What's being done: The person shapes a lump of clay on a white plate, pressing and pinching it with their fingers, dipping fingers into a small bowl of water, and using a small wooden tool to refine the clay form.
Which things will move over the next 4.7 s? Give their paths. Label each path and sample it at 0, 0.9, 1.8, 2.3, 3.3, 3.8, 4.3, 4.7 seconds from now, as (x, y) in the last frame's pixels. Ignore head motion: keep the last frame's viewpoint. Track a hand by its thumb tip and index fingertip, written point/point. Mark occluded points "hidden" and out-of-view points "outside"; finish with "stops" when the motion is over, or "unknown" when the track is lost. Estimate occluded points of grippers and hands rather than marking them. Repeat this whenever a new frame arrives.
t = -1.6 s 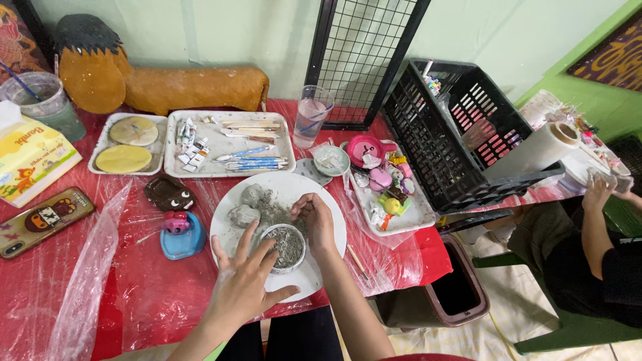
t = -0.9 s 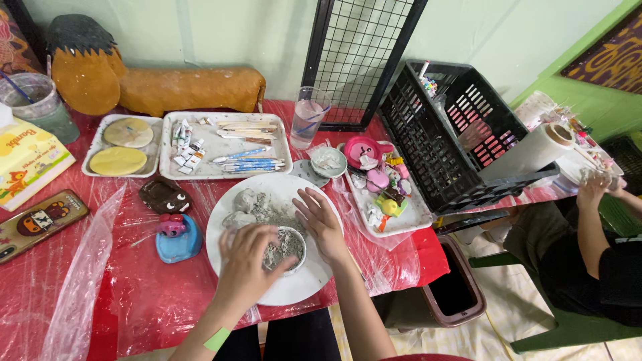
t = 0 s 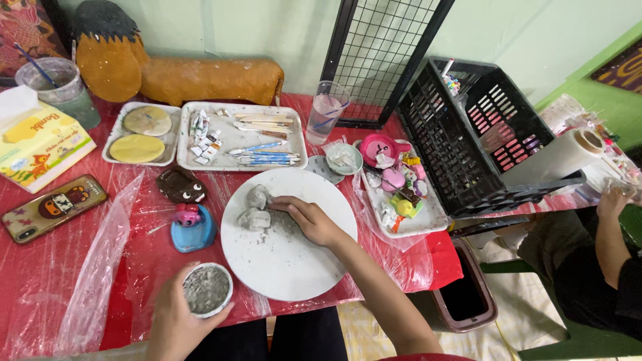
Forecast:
small white cup of clay crumbs: (207, 290) (212, 285) (212, 285) (212, 285) (219, 280) (244, 279) (240, 281) (239, 283)
gray clay lump: (254, 220) (254, 210) (274, 204) (284, 200) (273, 207) stops
gray clay lump: (258, 197) (259, 195) (279, 188) (293, 183) (246, 189) stops
left hand: (229, 304)/(191, 265) (268, 222)/(268, 195) (264, 174)/(261, 188) (306, 176)/(309, 172) (239, 285)/(221, 237) (271, 292)/(228, 239) (205, 287)/(237, 238) (209, 282)/(231, 245)
right hand: (289, 207)/(275, 200) (311, 192)/(297, 189) (304, 198)/(294, 192) (313, 200)/(302, 198) (292, 243)/(292, 213) (253, 224)/(244, 224) (244, 236)/(232, 244) (308, 212)/(303, 204)

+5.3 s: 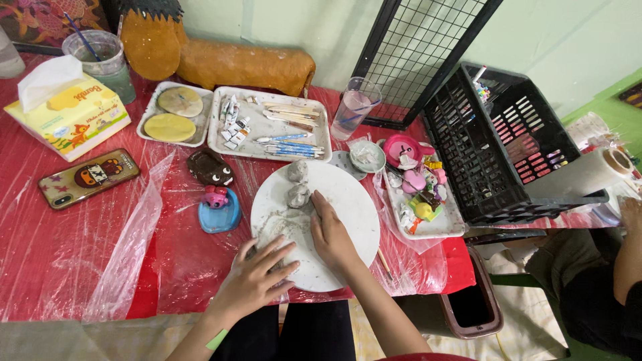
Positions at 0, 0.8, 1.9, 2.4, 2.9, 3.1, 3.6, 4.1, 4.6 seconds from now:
gray clay lump: (298, 196) (298, 196) (298, 196) (268, 188) (268, 177) (270, 171) (272, 169) (284, 206) (295, 224)
left hand: (293, 285)/(294, 264) (219, 249)/(228, 236) (259, 243)/(257, 232) (274, 195)/(273, 178) (262, 180)/(271, 173) (261, 171)/(271, 164) (265, 166)/(278, 163) (289, 221)/(288, 193) (270, 298)/(247, 239)
right hand: (314, 218)/(318, 193) (312, 217)/(316, 195) (316, 226)/(312, 200) (319, 214)/(315, 195) (265, 235)/(254, 220) (270, 229)/(258, 221) (269, 233)/(246, 240) (348, 214)/(334, 212) (287, 248)/(291, 218)

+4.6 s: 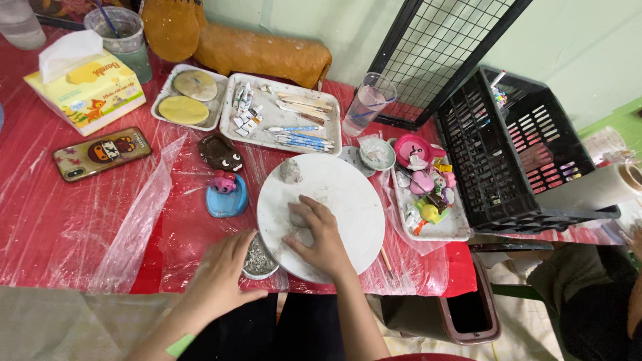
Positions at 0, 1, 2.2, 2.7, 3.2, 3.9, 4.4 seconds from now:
small white cup of clay crumbs: (260, 257) (326, 216) stops
gray clay lump: (300, 216) (363, 230) (355, 233) (366, 218) (351, 224) hidden hidden
left hand: (269, 288)/(251, 227) (329, 239)/(316, 189) (235, 237)/(238, 233) (318, 229)/(314, 214) (323, 271)/(317, 228) (323, 268)/(308, 226) (317, 263)/(309, 240)
right hand: (290, 240)/(296, 210) (380, 227)/(375, 215) (372, 230)/(364, 218) (357, 216)/(359, 208) (338, 232)/(342, 220) (328, 245)/(322, 234) (331, 248)/(323, 244)

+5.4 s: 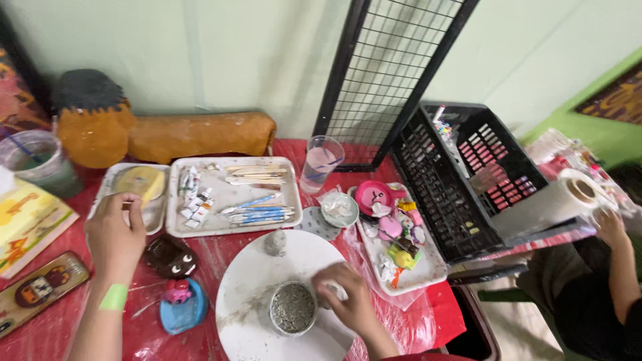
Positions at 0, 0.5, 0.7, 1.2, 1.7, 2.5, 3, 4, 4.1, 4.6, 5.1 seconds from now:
round bright yellow sponge: (138, 187) (326, 152) (323, 138) (323, 145) (322, 153) (322, 153) (320, 159) (335, 145) (337, 144) (322, 254) (304, 272)
left hand: (141, 198)/(138, 196) (255, 223)/(254, 211) (265, 280)/(264, 263) (271, 294)/(270, 280) (270, 295)/(273, 283) (267, 288)/(272, 280) (266, 286)/(271, 278) (268, 282)/(273, 277) (268, 282)/(274, 276) (261, 279)/(274, 275) (257, 277)/(272, 273)
right hand: (316, 287)/(317, 280) (334, 155)/(342, 150) (331, 136)/(337, 123) (330, 150)/(334, 137) (321, 149)/(336, 148) (318, 149)/(325, 137) (316, 154)/(321, 144) (349, 126)/(345, 120) (352, 131)/(344, 127) (336, 237)/(324, 227) (307, 255)/(300, 247)

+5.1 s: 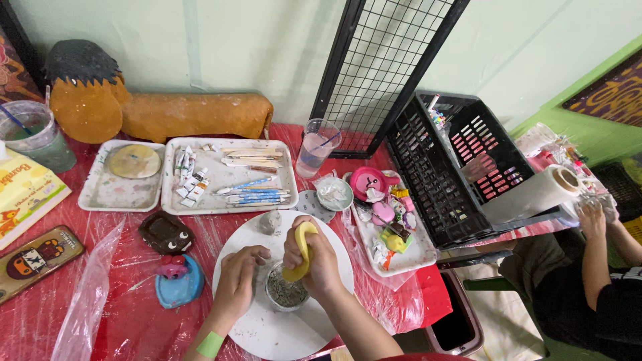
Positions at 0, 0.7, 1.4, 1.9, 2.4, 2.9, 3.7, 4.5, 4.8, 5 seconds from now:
round bright yellow sponge: (300, 251) (290, 250) (304, 245) (309, 252) (296, 250) (305, 247) (280, 247) (129, 186) stops
left hand: (252, 258)/(266, 256) (255, 258)/(268, 255) (295, 317)/(286, 254) (296, 316)/(287, 256) (296, 317)/(283, 259) (297, 317)/(285, 256) (268, 254)/(261, 240) (283, 166)/(343, 178) (254, 164)/(322, 165) (281, 220)/(277, 187)
right hand: (302, 236)/(296, 228) (292, 237)/(284, 235) (303, 230)/(298, 234) (314, 239)/(311, 228) (300, 228)/(285, 244) (309, 224)/(298, 247) (303, 264)/(305, 233) (275, 302)/(278, 229) (278, 288)/(279, 222) (280, 317)/(279, 247)

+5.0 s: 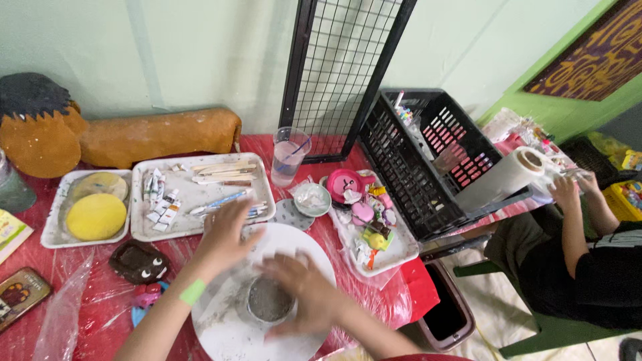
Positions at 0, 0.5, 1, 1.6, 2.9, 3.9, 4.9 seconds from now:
small white cup of clay crumbs: (270, 299) (278, 292) (312, 207) (321, 233) stops
gray clay lump: hidden (241, 257) (242, 260) (250, 279) (260, 296) (258, 305) (266, 303)
wooden clay sculpting tool: (348, 309) (348, 309) (348, 309) (348, 309) (306, 316) (278, 323) (306, 312)
left hand: (263, 231)/(255, 198) (249, 270)/(244, 235) (249, 269)/(250, 239) (256, 291)/(257, 258) (250, 292)/(266, 276) (266, 297)/(264, 285) (278, 308)/(272, 282)
right hand: (270, 330)/(262, 258) (274, 328)/(274, 256) (311, 233)/(307, 185) (314, 253)/(318, 211) (308, 334)/(305, 309) (286, 329)/(278, 321) (320, 326)/(307, 308)

